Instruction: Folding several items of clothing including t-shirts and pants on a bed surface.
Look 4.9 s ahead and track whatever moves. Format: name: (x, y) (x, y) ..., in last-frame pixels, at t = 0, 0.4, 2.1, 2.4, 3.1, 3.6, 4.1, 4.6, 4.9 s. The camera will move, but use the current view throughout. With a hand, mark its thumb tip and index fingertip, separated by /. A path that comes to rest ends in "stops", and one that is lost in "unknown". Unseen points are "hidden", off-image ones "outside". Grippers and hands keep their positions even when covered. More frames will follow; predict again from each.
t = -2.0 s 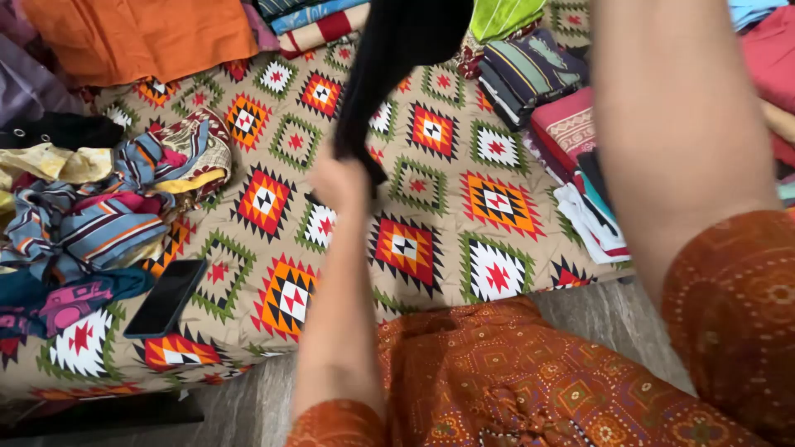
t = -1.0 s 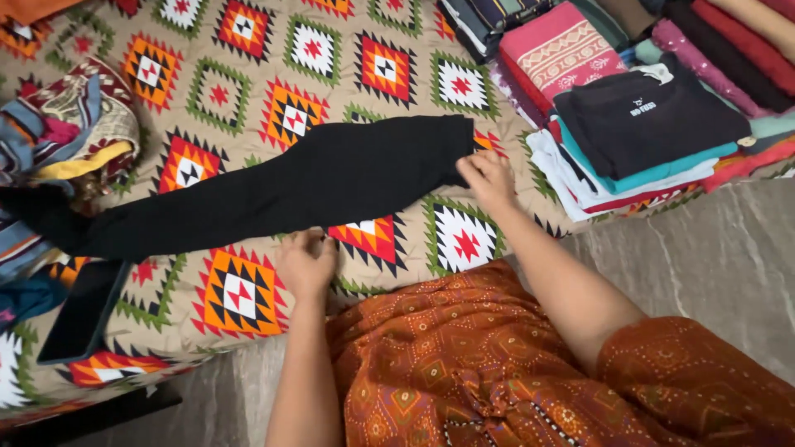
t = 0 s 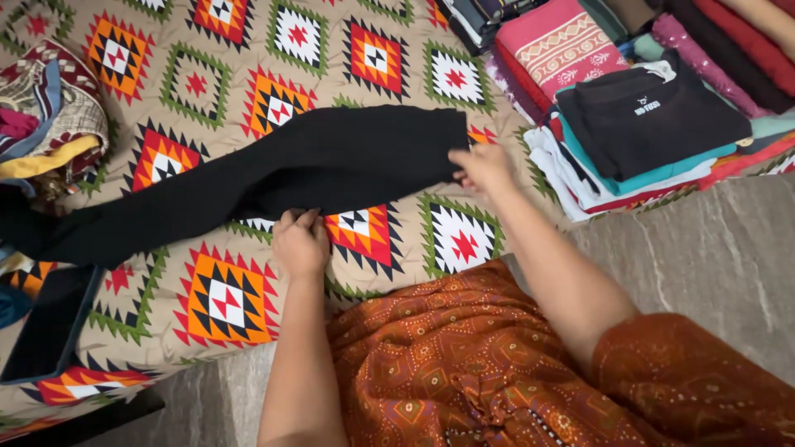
black leggings: (292, 168) (288, 169) (377, 119) (377, 118) (295, 119) (333, 214) (344, 219) stops
left hand: (317, 217)/(316, 209) (316, 217)/(316, 209) (284, 204)/(282, 201) (250, 192)/(265, 200) (84, 198)/(79, 205) (234, 241)/(209, 235) (330, 163)/(313, 169) (329, 161)/(320, 169) (319, 163)/(311, 169)
right hand: (453, 144)/(462, 155) (440, 162)/(461, 166) unknown

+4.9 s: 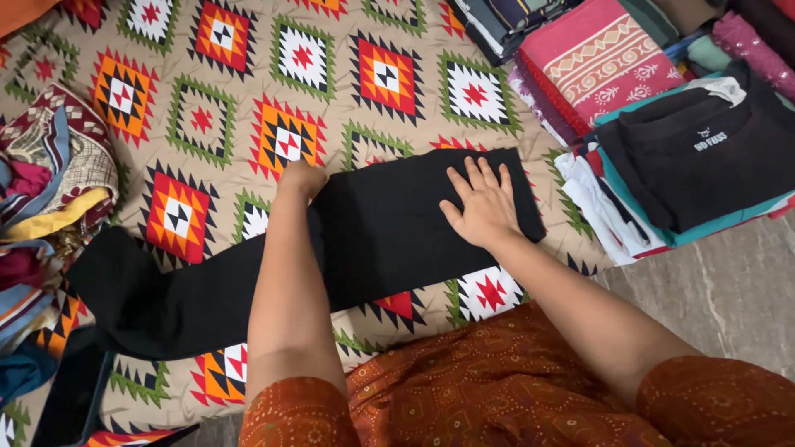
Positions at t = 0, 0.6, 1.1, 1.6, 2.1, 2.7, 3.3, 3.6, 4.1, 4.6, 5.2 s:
black leggings: (348, 236) (344, 242) (340, 241) (338, 241) (338, 249) (335, 247) (347, 246) (328, 243) (335, 237) (382, 219) (372, 211)
left hand: (322, 175)/(314, 181) (337, 180)/(317, 197) (325, 181)/(320, 176) (330, 201)/(324, 171) (329, 207)/(329, 196) (365, 201)/(352, 182) (345, 232)/(312, 204) (215, 295)/(169, 319) (163, 273)/(170, 270) (381, 277)/(373, 221) (308, 267)/(280, 251)
right hand: (445, 203)/(453, 168) (444, 203)/(452, 167) (444, 202)/(452, 167) (443, 201)/(451, 166) (442, 201)/(451, 166) (441, 201)/(450, 166) (449, 200)/(479, 156) (459, 193)/(483, 148) (474, 181)/(483, 160) (523, 137)/(474, 147) (457, 176)/(451, 146)

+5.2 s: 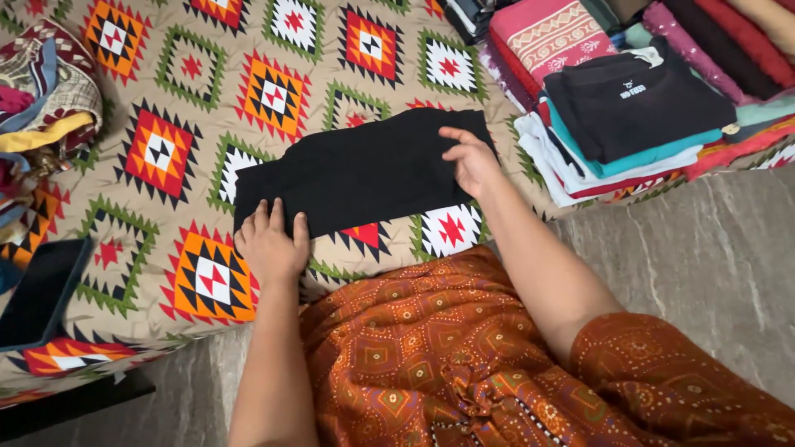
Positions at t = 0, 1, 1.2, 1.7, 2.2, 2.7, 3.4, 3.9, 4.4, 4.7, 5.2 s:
black leggings: (366, 171) (363, 174) (361, 169) (362, 179) (366, 176) (363, 175) (381, 178) (378, 177) (381, 176) (376, 180) (382, 182)
left hand: (301, 215)/(276, 199) (283, 203)/(258, 193) (254, 198)/(224, 203) (242, 197)/(234, 208) (241, 200)/(228, 200) (254, 207)/(229, 211) (252, 224)/(244, 232) stops
right hand: (447, 150)/(445, 122) (435, 136)/(429, 102) (438, 129)/(423, 90) (436, 136)/(449, 123) (460, 149)/(470, 141) (376, 169)/(386, 146) (253, 167)/(264, 159) (233, 192)/(248, 178) (244, 167)/(257, 170) (253, 192)/(248, 182) (255, 177)/(248, 170)

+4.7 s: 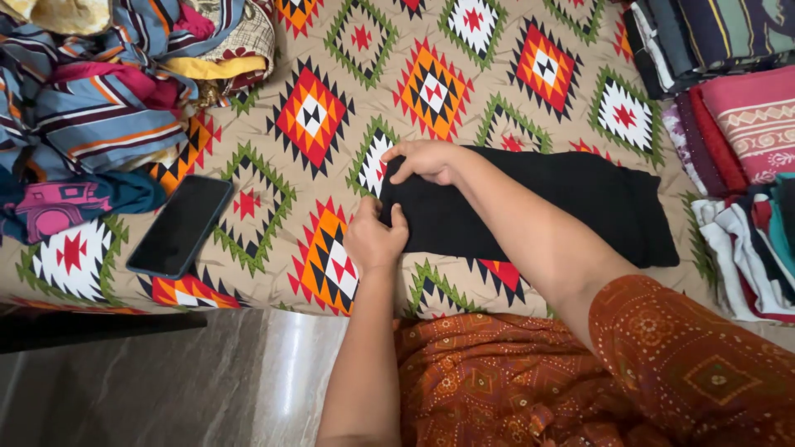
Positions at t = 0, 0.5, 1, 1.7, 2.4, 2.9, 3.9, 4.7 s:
black leggings: (528, 201) (531, 205) (524, 201) (516, 204) (514, 204) (497, 223) (480, 227) (478, 220)
left hand: (395, 206)/(381, 210) (398, 209)/(384, 211) (383, 196)/(371, 193) (400, 198)/(384, 197) (379, 200)/(376, 183) (496, 194)/(498, 199) (520, 229)/(488, 198) (475, 192)/(480, 182)
right hand: (392, 175)/(387, 163) (395, 160)/(390, 151) (438, 167)/(436, 151) (614, 209)/(646, 185) (644, 212)/(652, 179) (577, 219)/(591, 185) (544, 188)/(556, 160) (514, 200)/(526, 166)

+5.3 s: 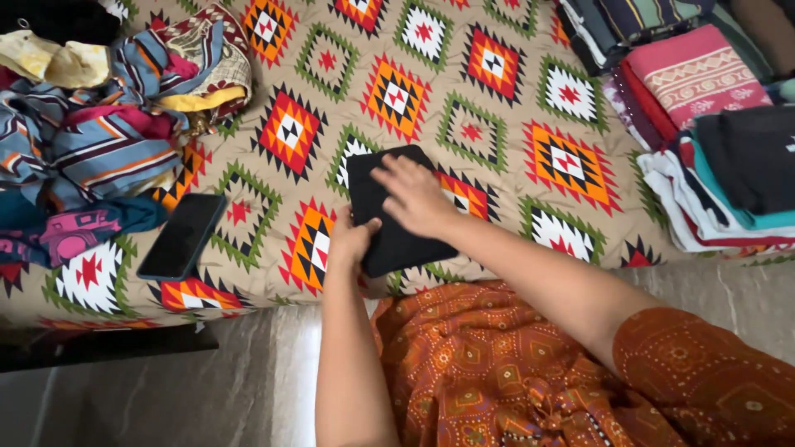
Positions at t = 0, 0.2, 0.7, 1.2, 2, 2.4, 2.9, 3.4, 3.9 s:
black leggings: (400, 211) (400, 216) (396, 215) (394, 214) (391, 199) (390, 192) (389, 197) (389, 201) (493, 148)
left hand: (379, 220)/(363, 205) (375, 226)/(359, 208) (373, 226)/(359, 206) (368, 227)/(351, 204) (380, 208)/(361, 177) (387, 197)/(359, 174) (387, 193)/(361, 173) (354, 196)/(341, 204) (483, 152)/(480, 141)
right hand: (391, 198)/(384, 172) (369, 211)/(365, 175) (342, 160)/(350, 156) (357, 200)/(358, 165) (412, 236)/(438, 199) (427, 251)/(445, 219) (433, 257)/(439, 252) (441, 232)/(438, 223) (546, 179)/(536, 163)

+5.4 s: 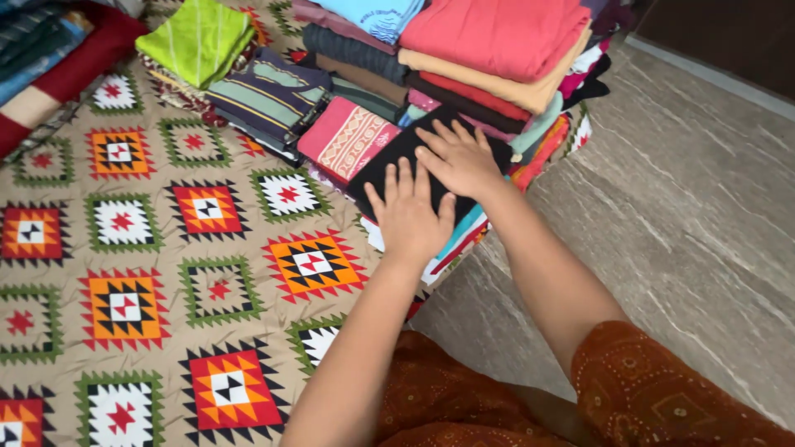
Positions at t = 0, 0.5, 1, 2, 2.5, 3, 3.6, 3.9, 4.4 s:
black leggings: (429, 168) (422, 176) hidden hidden hidden (440, 191) stops
maroon and cream patterned cloth: outside outside outside outside (92, 365) (192, 347) (235, 313) (230, 314) (201, 322)
yellow cloth: outside outside outside outside (30, 444) (158, 425) outside outside outside
left hand: (449, 195)/(418, 159) (401, 234)/(370, 189) (191, 389)/(141, 390) outside (206, 368)/(194, 358) (157, 406)/(161, 394) outside (49, 427)/(29, 443) (135, 299)/(166, 306)
right hand: (423, 148)/(421, 122) (421, 146)/(431, 124) (219, 355)/(206, 336) (128, 418)/(100, 393) (201, 303)/(184, 317) (291, 281)/(289, 277) (333, 242)/(321, 240) (312, 244)/(302, 237) (219, 263)/(195, 258)

